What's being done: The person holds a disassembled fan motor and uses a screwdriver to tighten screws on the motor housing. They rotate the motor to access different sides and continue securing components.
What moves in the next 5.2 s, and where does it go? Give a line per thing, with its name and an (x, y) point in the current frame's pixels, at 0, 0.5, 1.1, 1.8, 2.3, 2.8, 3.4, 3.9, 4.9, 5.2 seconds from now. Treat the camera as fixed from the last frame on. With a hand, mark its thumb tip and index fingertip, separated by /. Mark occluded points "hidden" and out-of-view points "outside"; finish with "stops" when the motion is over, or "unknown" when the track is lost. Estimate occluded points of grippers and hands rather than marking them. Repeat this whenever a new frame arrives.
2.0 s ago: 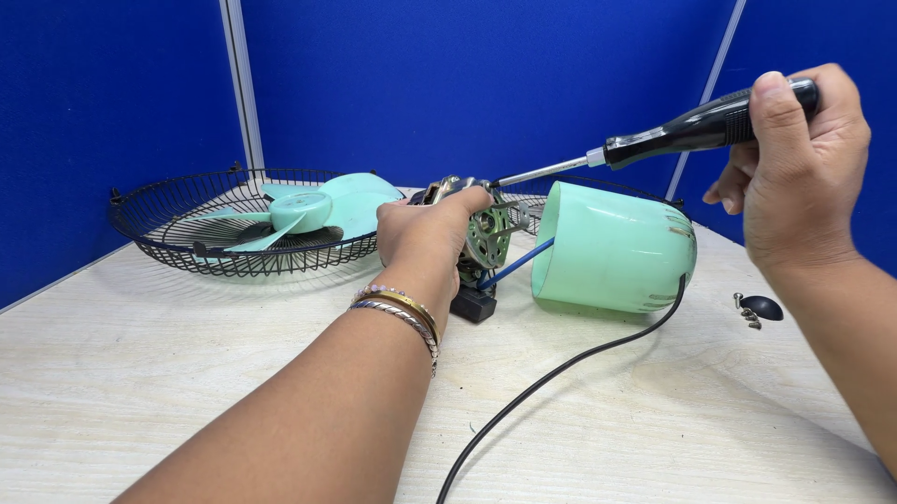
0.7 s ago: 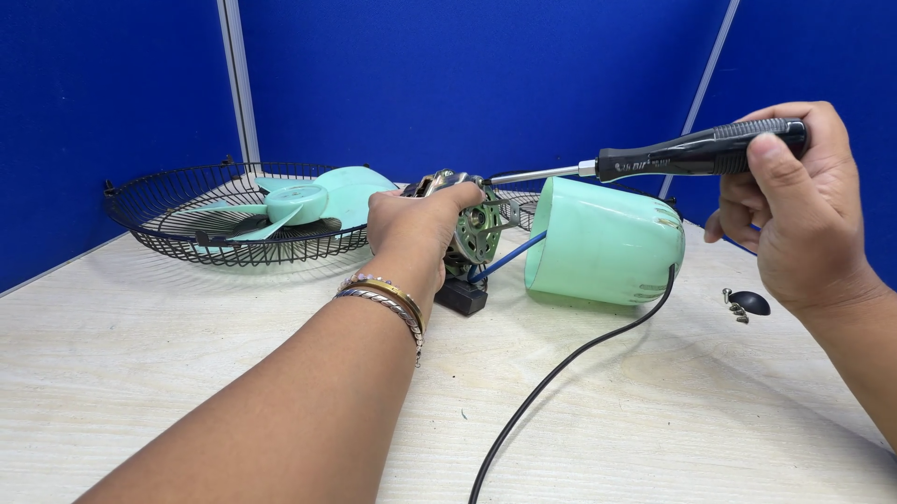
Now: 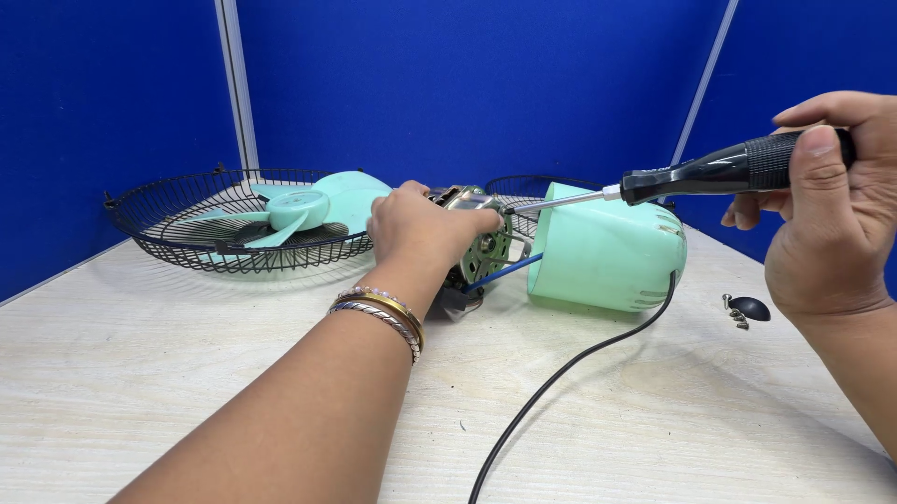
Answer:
black-handled screwdriver: (680, 178) (683, 180) (683, 180) (635, 176) (638, 167) (638, 173) (642, 167) (647, 167) (637, 170) (648, 164)
metal fan motor: (465, 238) (468, 238) (465, 235) (448, 224) (451, 226) stops
left hand: (498, 222)/(426, 199) (499, 224)/(427, 201) (493, 219)/(422, 199) (465, 197)/(397, 204) (468, 200)/(403, 206) (468, 201)/(406, 206) (470, 203)/(404, 205) (473, 207)/(408, 205) (467, 203)/(403, 206) (476, 208)/(413, 204)
right hand: (810, 126)/(786, 137) (787, 171)/(763, 129) (792, 181)/(777, 134) (713, 180)/(728, 136) (715, 183)/(743, 131) (704, 163)/(721, 153) (743, 160)/(733, 124) (743, 157)/(745, 120) (725, 181)/(736, 98) (730, 155)/(751, 99)

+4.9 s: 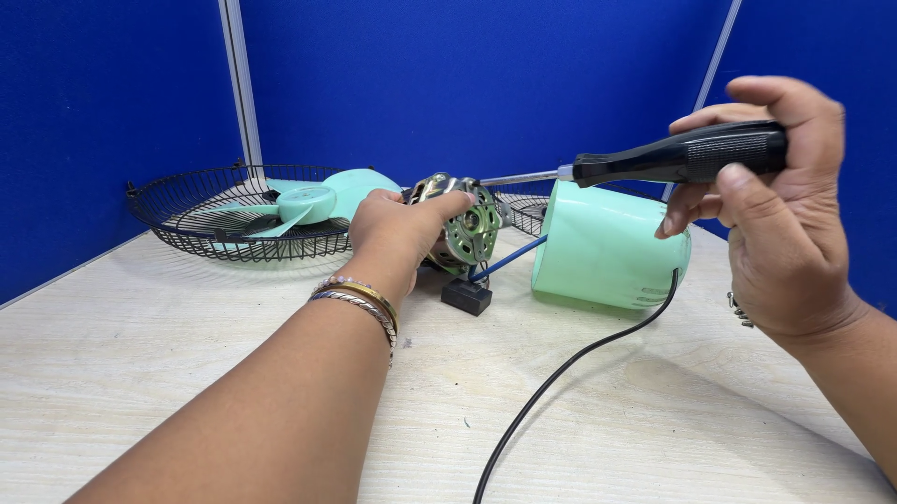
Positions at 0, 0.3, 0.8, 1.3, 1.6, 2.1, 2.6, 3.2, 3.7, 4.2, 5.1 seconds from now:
black-handled screwdriver: (638, 164) (649, 157) (657, 158) (641, 165) (678, 142) (668, 160) (656, 240) (517, 322) (508, 319) stops
metal fan motor: (454, 224) (458, 225) (460, 228) (453, 227) (454, 207) (440, 188) (428, 182) (467, 185) (531, 187) (550, 176) (540, 192)
mint green motor cover: (610, 246) (610, 246) (610, 246) (610, 246) (616, 248) (620, 245) (619, 245) (637, 237) (644, 242) (646, 245) (639, 248)
left hand: (468, 199)/(404, 203) (477, 205)/(414, 201) (481, 210)/(422, 204) (468, 202)/(412, 212) (461, 174)/(434, 200) (420, 141)/(413, 182) (401, 137)/(405, 174) (444, 136)/(446, 184) (508, 146)/(506, 183) (529, 139)/(526, 176) (549, 125)/(560, 165)
right hand: (728, 175)/(738, 90) (732, 148)/(754, 91) (736, 146)/(763, 110) (712, 158)/(734, 127) (774, 138)/(795, 118) (732, 151)/(790, 136) (730, 194)/(769, 176) (553, 362)/(559, 322) (572, 242)/(582, 184) (579, 226)/(586, 193) (573, 237)/(590, 195)

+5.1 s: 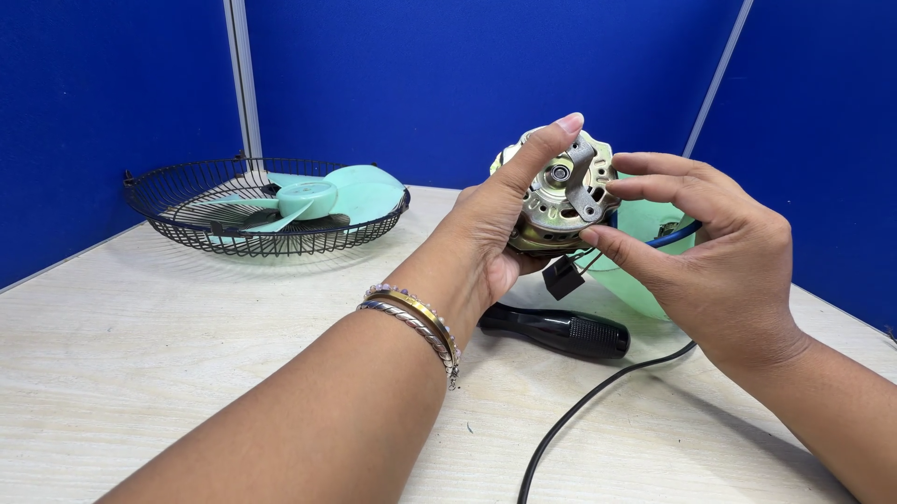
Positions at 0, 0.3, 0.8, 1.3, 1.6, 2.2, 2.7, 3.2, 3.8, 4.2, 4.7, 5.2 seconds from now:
metal fan motor: (555, 192) (559, 194) (554, 191) (551, 196) (549, 197) (530, 200) (529, 200) (523, 208) (528, 196) stops
mint green motor cover: (656, 252) (656, 252) (633, 245) (635, 247) (635, 247) (646, 238) (651, 234) (651, 237) (643, 237) stops
small metal screw: hidden hidden hidden hidden hidden hidden (748, 323) (745, 316) (663, 254) (590, 198) stops
left hand: (570, 121)/(573, 164) (586, 120)/(580, 168) (577, 129)/(563, 175) (573, 132)/(553, 190) (579, 144)/(563, 187) (565, 160)/(539, 189) (563, 161)/(514, 198) (555, 162)/(521, 200) (553, 145)/(527, 189) (564, 146)/(541, 179) (563, 151)/(538, 174) (568, 161)/(537, 183)
right hand: (588, 239)/(607, 196) (595, 239)/(607, 199) (590, 237)/(609, 166) (595, 228)/(600, 181) (594, 230)/(600, 184) (682, 171)/(697, 138) (758, 321)/(764, 311) (746, 304)/(761, 302) (606, 189)/(593, 180) (601, 207)/(592, 198) (596, 206)/(586, 198) (597, 209)/(584, 200)

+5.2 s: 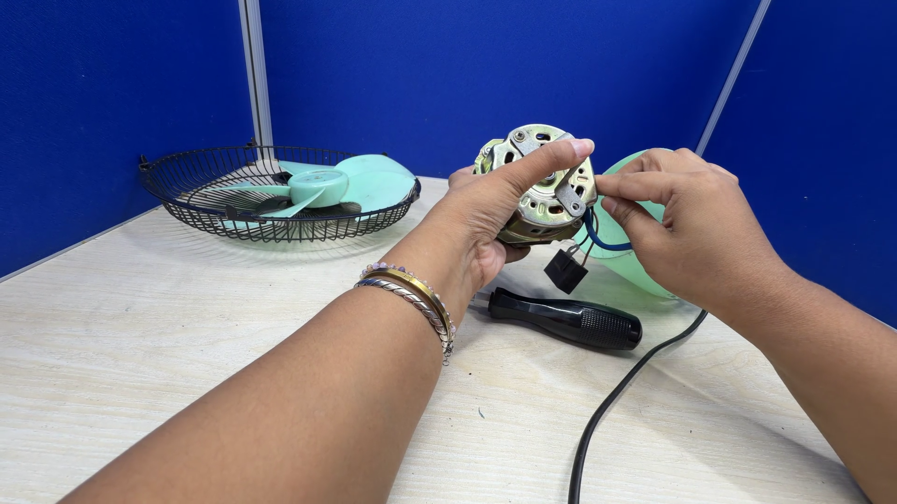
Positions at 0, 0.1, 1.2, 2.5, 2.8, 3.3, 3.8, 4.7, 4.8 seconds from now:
metal fan motor: (538, 185) (538, 185) (533, 177) (542, 167) (540, 167) (534, 178) stops
small metal screw: (598, 196) (599, 196) (572, 195) (589, 185) (585, 185) (573, 196) stops
left hand: (582, 153)/(549, 176) (583, 151)/(548, 175) (586, 141)/(493, 158) (596, 146)/(491, 142) (588, 148)/(487, 152) (584, 147)/(489, 162) (590, 130)/(493, 161) (594, 142)/(490, 161) (582, 151)/(486, 168)
right hand: (609, 203)/(596, 194) (609, 202)/(596, 193) (575, 205)/(576, 197) (585, 204)/(598, 204) (587, 201)/(588, 193) (587, 205)/(581, 195) stops

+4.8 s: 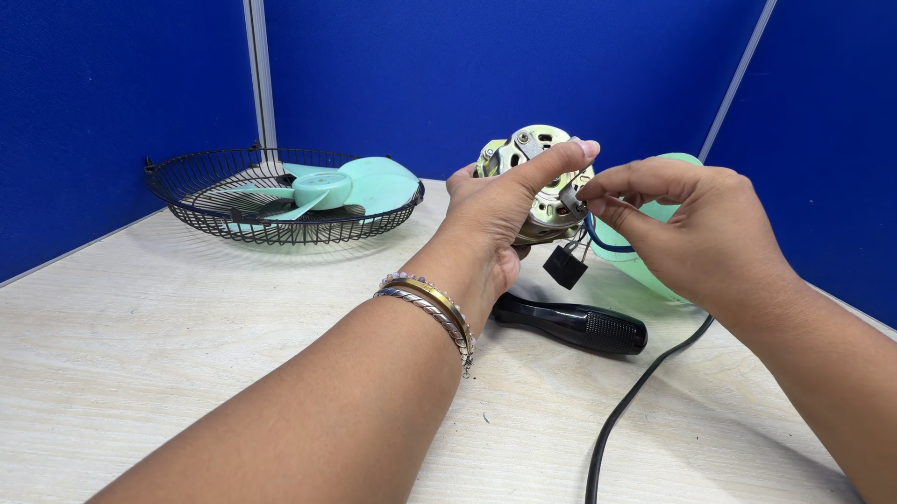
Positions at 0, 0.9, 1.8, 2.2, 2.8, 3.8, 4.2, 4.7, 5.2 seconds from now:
metal fan motor: (538, 182) (524, 190) (535, 186) (533, 184) (536, 184) (545, 179) (538, 183) (531, 190) (498, 189)
small metal screw: (582, 203) (566, 210) (594, 182) (582, 200) (576, 210) (587, 212) (581, 205) (575, 203) (538, 182)
left hand: (585, 154)/(489, 171) (573, 151)/(481, 176) (598, 147)/(500, 161) (586, 153)/(493, 161) (584, 157)/(490, 162) (598, 169)/(496, 158) (597, 141)/(539, 155) (573, 138)/(489, 179) (536, 128)/(497, 175)
right hand: (590, 212)/(585, 196) (574, 222)/(572, 212) (602, 192)/(602, 191) (590, 211)/(587, 206) (592, 222)/(590, 213) (598, 222)/(599, 207) (595, 210)/(587, 192) (572, 216)/(586, 201) (568, 332)/(572, 288)

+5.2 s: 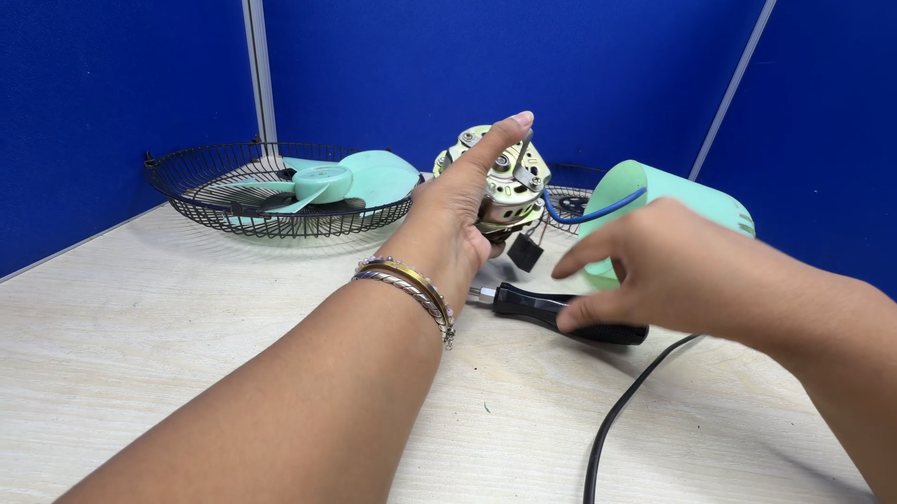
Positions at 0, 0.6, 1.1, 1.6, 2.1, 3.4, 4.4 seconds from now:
black-handled screwdriver: (537, 308) (691, 199) (698, 226) (759, 196) (706, 208) (723, 113) (721, 118)
metal fan motor: (496, 182) (456, 161) (456, 166) (456, 173) (457, 175) (486, 175) (484, 174)
small metal screw: (534, 172) (503, 205) (552, 281) (552, 281) (539, 287) (514, 153) (514, 152)
left hand: (533, 119)/(496, 168) (503, 118)/(405, 151) (505, 120)/(399, 158) (503, 122)/(404, 165) (503, 122)/(409, 169) (495, 105)/(468, 149) (493, 95)/(460, 154)
right hand: (567, 323)/(571, 280) (742, 207)/(722, 177) (756, 230)/(739, 202) (797, 153)/(807, 151) (736, 171)/(748, 161) (822, 83)/(804, 121) (815, 91)/(801, 127)

